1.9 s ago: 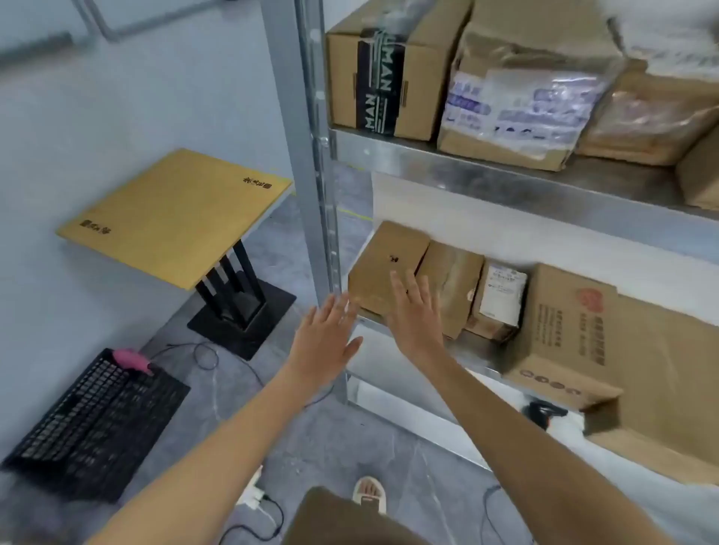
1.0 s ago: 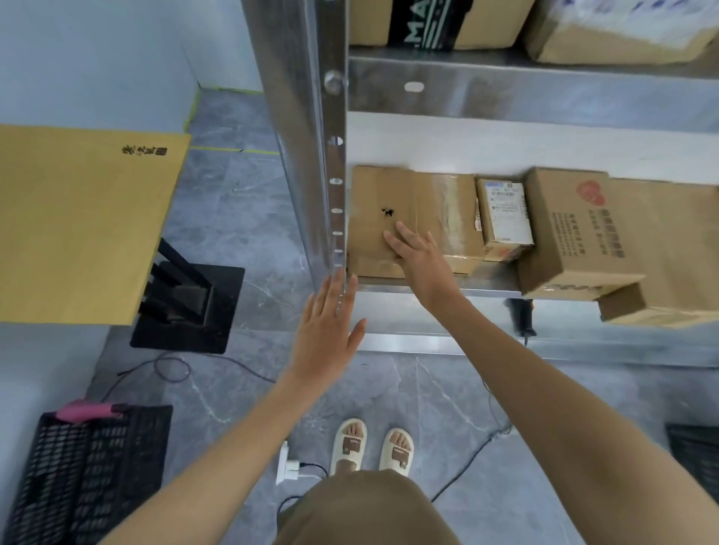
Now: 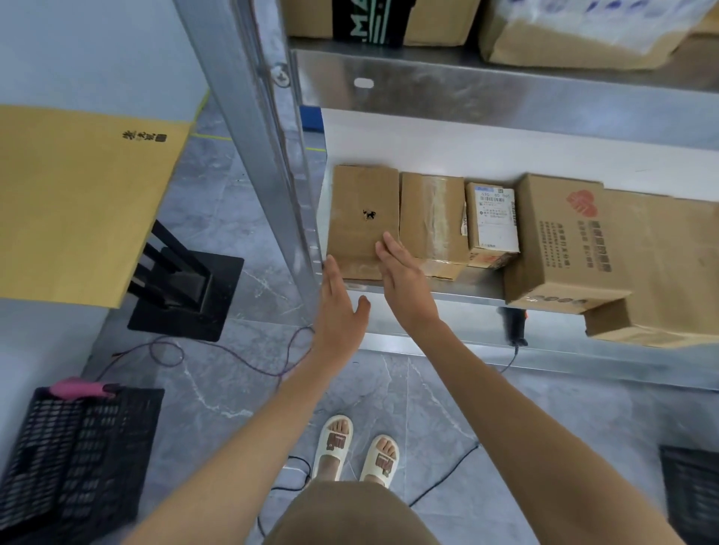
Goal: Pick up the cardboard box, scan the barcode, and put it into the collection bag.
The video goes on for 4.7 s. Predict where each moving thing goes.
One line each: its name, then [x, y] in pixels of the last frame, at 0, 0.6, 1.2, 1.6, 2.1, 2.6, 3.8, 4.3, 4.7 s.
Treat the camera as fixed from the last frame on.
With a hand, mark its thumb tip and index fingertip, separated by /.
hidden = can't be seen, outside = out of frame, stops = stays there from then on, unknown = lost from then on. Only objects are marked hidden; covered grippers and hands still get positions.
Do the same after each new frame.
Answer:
cardboard box with black logo and A68 label: [364, 221] [367, 226] [365, 257] [364, 279] [358, 332] [377, 350] [405, 357] [458, 366] [594, 461]
left hand: [362, 294]/[325, 255] [360, 303]/[321, 254] [358, 303]/[331, 285] [357, 306]/[323, 278] [341, 348]/[317, 320] [377, 351]/[345, 311] [383, 342]/[370, 312] [426, 344]/[427, 326] [497, 387]/[496, 350]
right hand: [386, 266]/[380, 243] [380, 274]/[383, 249] [375, 288]/[405, 259] [373, 311]/[397, 278] [391, 343]/[391, 320] [380, 370]/[420, 324] [405, 372]/[446, 321] [473, 377]/[511, 345] [606, 464]/[638, 439]

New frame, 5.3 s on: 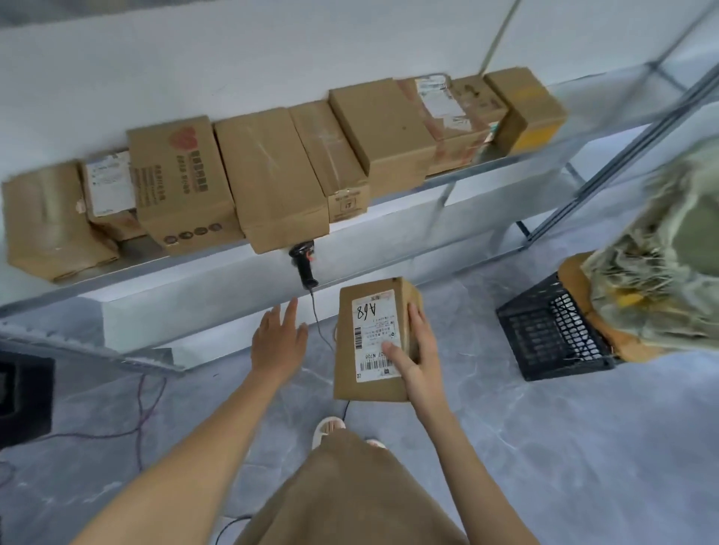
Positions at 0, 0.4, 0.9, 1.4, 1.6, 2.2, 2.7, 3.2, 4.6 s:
cardboard box with black logo and A68 label: [376, 340] [399, 311] [402, 290] [377, 297] [386, 298] [448, 297] [549, 292] [553, 299] [505, 270]
black corded barcode scanner: [304, 263] [304, 263] [304, 263] [301, 254] [308, 262] [388, 315] [533, 349] [522, 330] [447, 302]
left hand: [301, 322]/[288, 297] [326, 305]/[310, 284] [322, 284]/[306, 273] [307, 269]/[285, 255] [317, 274]/[292, 253] [400, 319]/[377, 291] [538, 375]/[537, 329] [513, 358]/[542, 314] [443, 326]/[458, 279]
right hand: [383, 341]/[408, 302] [409, 308]/[426, 278] [409, 287]/[418, 264] [383, 296]/[389, 279] [395, 296]/[398, 279] [459, 294]/[465, 265] [562, 286]/[557, 241] [564, 291]/[550, 244] [525, 266]/[534, 217]

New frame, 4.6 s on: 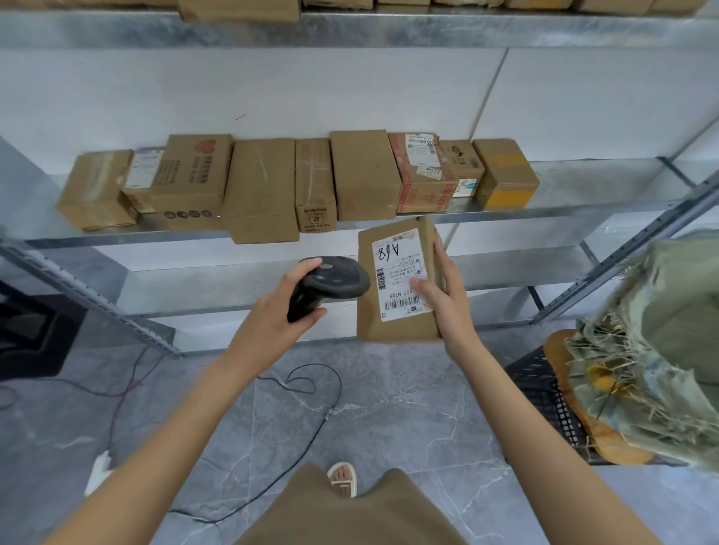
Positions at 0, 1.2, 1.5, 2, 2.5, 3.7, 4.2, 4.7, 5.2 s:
cardboard box with black logo and A68 label: [399, 281] [411, 254] [414, 255] [408, 263] [405, 262] outside outside outside outside
black corded barcode scanner: [322, 285] [327, 295] [332, 313] [332, 318] [331, 315] outside outside outside outside
left hand: [323, 310]/[318, 259] [339, 322]/[310, 272] [344, 337]/[314, 292] [345, 342]/[316, 299] [347, 342]/[315, 296] [711, 318]/outside outside outside [704, 345]/outside
right hand: [410, 278]/[436, 242] [413, 254]/[456, 226] [419, 254]/[463, 228] [413, 259]/[455, 231] [410, 259]/[451, 231] outside outside [707, 382]/outside [698, 408]/outside

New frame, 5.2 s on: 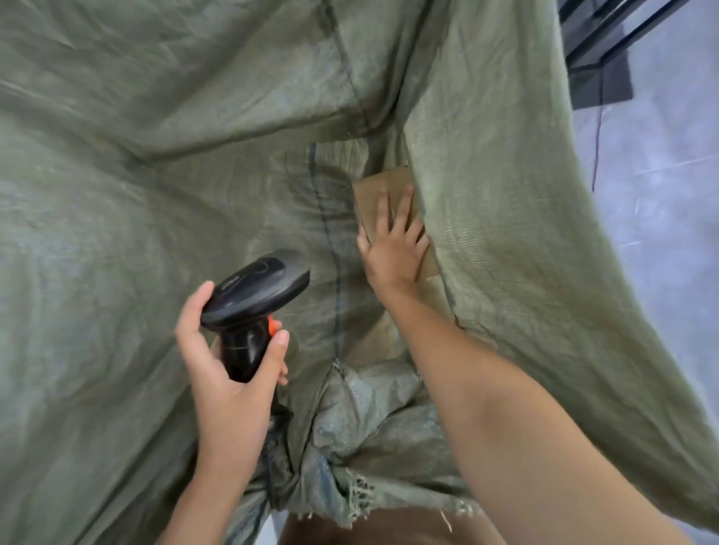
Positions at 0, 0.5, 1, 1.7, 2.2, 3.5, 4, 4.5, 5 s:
black corded barcode scanner: [252, 312] [242, 310] [149, 429] hidden hidden outside outside outside outside
left hand: [278, 340]/[218, 291] [268, 332]/[199, 282] [214, 403]/outside unknown
right hand: [361, 231]/[390, 198] [338, 229]/[361, 183] [251, 261]/[252, 106] unknown

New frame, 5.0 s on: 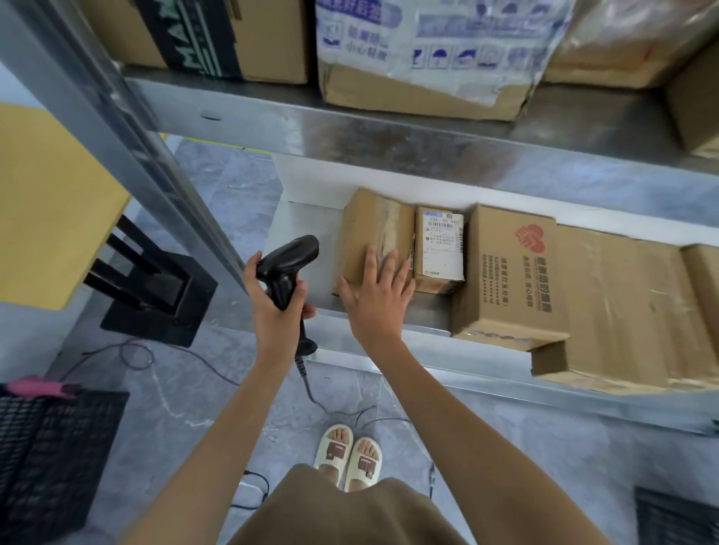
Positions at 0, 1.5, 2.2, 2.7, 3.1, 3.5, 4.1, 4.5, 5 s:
narrow taped cardboard box with white label: [375, 242] [365, 263] [377, 277] [377, 263] [408, 270] [414, 265] [417, 271] [478, 288] outside
black corded barcode scanner: [285, 274] [290, 258] [307, 266] [307, 252] [338, 277] [341, 290] [345, 292] [399, 249] outside
left hand: [299, 282]/[259, 253] [307, 262]/[264, 234] [334, 280]/[282, 237] [334, 271]/[279, 212] [329, 304]/[324, 236] [331, 321]/[334, 255] [331, 322]/[339, 261] [394, 289]/[391, 204] outside
right hand: [340, 278]/[374, 248] [396, 286]/[407, 250] [378, 297]/[382, 262] [380, 296]/[408, 245] [419, 290]/[424, 240] [424, 283]/[431, 235] [427, 289]/[436, 241] [510, 319]/[516, 267] outside

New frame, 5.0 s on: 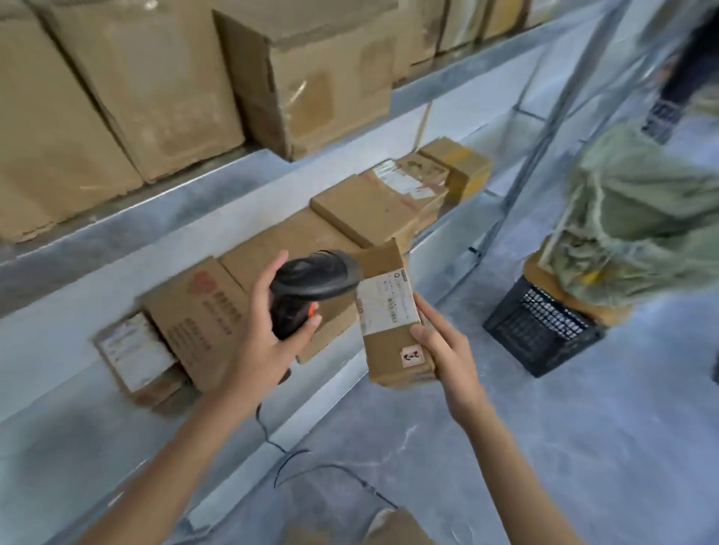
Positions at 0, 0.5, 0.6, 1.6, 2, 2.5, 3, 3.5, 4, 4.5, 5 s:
narrow taped cardboard box with white label: [392, 314] [560, 299] [577, 289] [700, 198] [698, 186] [675, 202] [634, 239] [627, 253] stops
black corded barcode scanner: [306, 290] [504, 242] [526, 228] [669, 155] [673, 160] [656, 179] [621, 198] [609, 202] [615, 180] [634, 158] [595, 254]
left hand: [316, 318]/[290, 253] [502, 261]/[508, 205] [523, 246]/[531, 192] [668, 175]/[673, 132] [682, 170]/[673, 140] [665, 187]/[653, 165] [632, 204]/[616, 188] [616, 210]/[604, 191] [622, 190]/[611, 167] [637, 170]/[631, 134] [588, 263]/[597, 233]
right hand: [411, 331]/[408, 293] [583, 306]/[574, 288] [599, 293]/[592, 278] outside/[715, 194] [693, 189]/[697, 186] [658, 196]/[677, 206] [619, 241]/[641, 239] [613, 255]/[639, 255] [638, 231]/[654, 226] [666, 171]/[668, 150] [579, 232]/[561, 197]

